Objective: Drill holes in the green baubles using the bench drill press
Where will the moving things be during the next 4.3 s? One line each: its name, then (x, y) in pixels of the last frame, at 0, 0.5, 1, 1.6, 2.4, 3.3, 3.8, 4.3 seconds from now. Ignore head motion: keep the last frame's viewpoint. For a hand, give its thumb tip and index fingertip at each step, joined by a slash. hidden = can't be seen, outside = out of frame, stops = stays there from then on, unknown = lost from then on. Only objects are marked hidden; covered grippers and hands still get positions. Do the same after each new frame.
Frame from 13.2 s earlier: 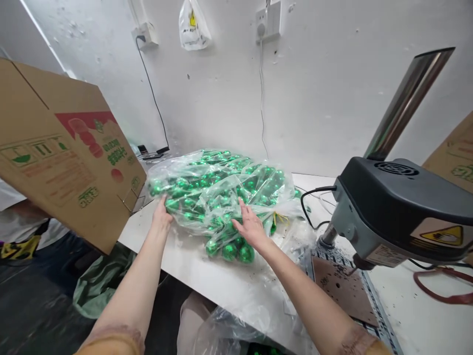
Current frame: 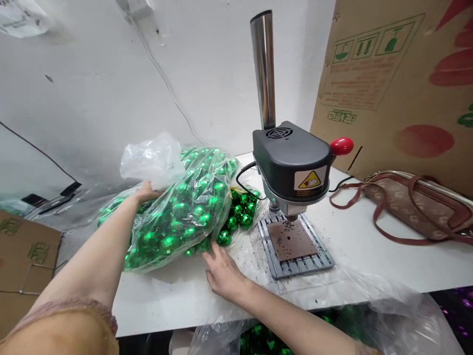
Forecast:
shiny green bauble: hidden hidden hidden (257, 228) (245, 246) (277, 238) (285, 233) (292, 233)
right hand: (210, 269)/(203, 249) (220, 270)/(223, 255) unknown

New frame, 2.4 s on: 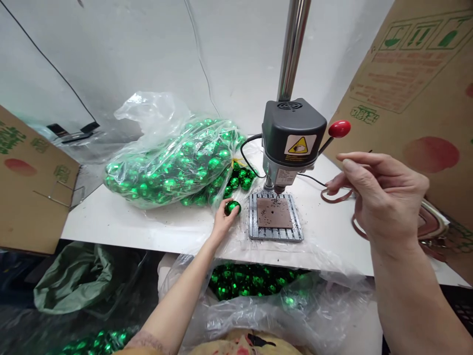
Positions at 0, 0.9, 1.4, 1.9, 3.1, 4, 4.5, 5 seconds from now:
drill press lever with red knob: (333, 136) (326, 139) (328, 136) hidden (317, 174) (321, 162) stops
shiny green bauble: (232, 208) (260, 206) (269, 206) (274, 207) (275, 208) (268, 265) hidden hidden
left hand: (239, 206)/(234, 200) (266, 206)/(258, 198) (275, 210)/(268, 195) (281, 215)/(274, 198) (281, 216)/(274, 199) (276, 278)/(275, 258) (252, 178)/(251, 175) (260, 193)/(254, 187)
right hand: (342, 162)/(338, 154) (332, 110)/(334, 118) (335, 94)/(327, 121) unknown

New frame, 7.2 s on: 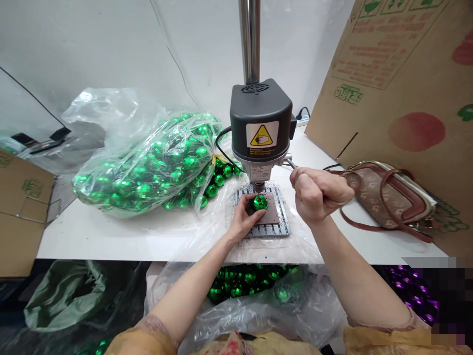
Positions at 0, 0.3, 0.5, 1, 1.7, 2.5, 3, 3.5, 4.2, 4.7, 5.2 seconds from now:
drill press lever with red knob: (293, 167) (292, 162) (291, 157) (290, 156) (292, 160) (294, 158) (294, 159) (292, 163) (292, 154) stops
shiny green bauble: (260, 203) (260, 203) (257, 229) hidden hidden hidden hidden hidden hidden hidden hidden
shiny green bauble: hidden hidden hidden hidden hidden (255, 202) (259, 203) (259, 203) (252, 225) hidden hidden
shiny green bauble: hidden hidden hidden hidden hidden (215, 188) (215, 188) (215, 188) (215, 188) (229, 192) (243, 196)
left hand: (266, 209)/(257, 197) (267, 208)/(257, 196) (266, 236)/(260, 222) (223, 180)/(227, 179) (225, 188)/(227, 179) (260, 208)/(254, 194) (267, 211)/(259, 195) (267, 211)/(258, 195) (262, 237)/(255, 220) (215, 201)/(225, 193) (245, 201)/(243, 188)
right hand: (297, 180)/(310, 201) (304, 150)/(311, 182) (305, 107)/(312, 151) (309, 112)/(312, 156) (309, 117)/(312, 159) (315, 118)/(315, 160) (312, 122)/(312, 163) (305, 164)/(316, 191) (302, 103)/(308, 146) (306, 101)/(310, 147) (308, 101)/(310, 147)

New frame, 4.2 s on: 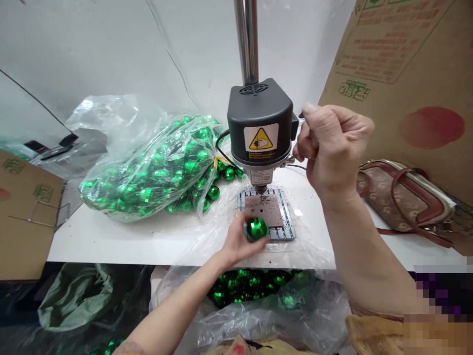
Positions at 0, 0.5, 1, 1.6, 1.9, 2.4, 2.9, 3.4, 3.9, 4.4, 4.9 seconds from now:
drill press lever with red knob: (295, 157) (292, 156) (294, 157) (295, 159) (295, 159) (296, 159) (296, 159) (296, 160) (297, 166) (297, 169) (297, 174)
shiny green bauble: (214, 193) (229, 198) (244, 202) (245, 196) (251, 200) (261, 202) (264, 205) (265, 208) stops
left hand: (266, 241)/(259, 223) (218, 203)/(228, 195) (247, 203)/(245, 190) (239, 191)/(238, 185) (248, 197)/(242, 193) (260, 205)/(253, 193) (264, 207)/(256, 192) (268, 214)/(261, 198) stops
right hand: (304, 102)/(312, 148) (309, 101)/(314, 150) (310, 101)/(314, 149) (311, 101)/(317, 147) (310, 100)/(318, 147) (321, 102)/(318, 150) (315, 101)/(319, 148) (310, 104)/(317, 150) (313, 159)/(318, 191) (304, 181)/(318, 203) (297, 192)/(314, 211)

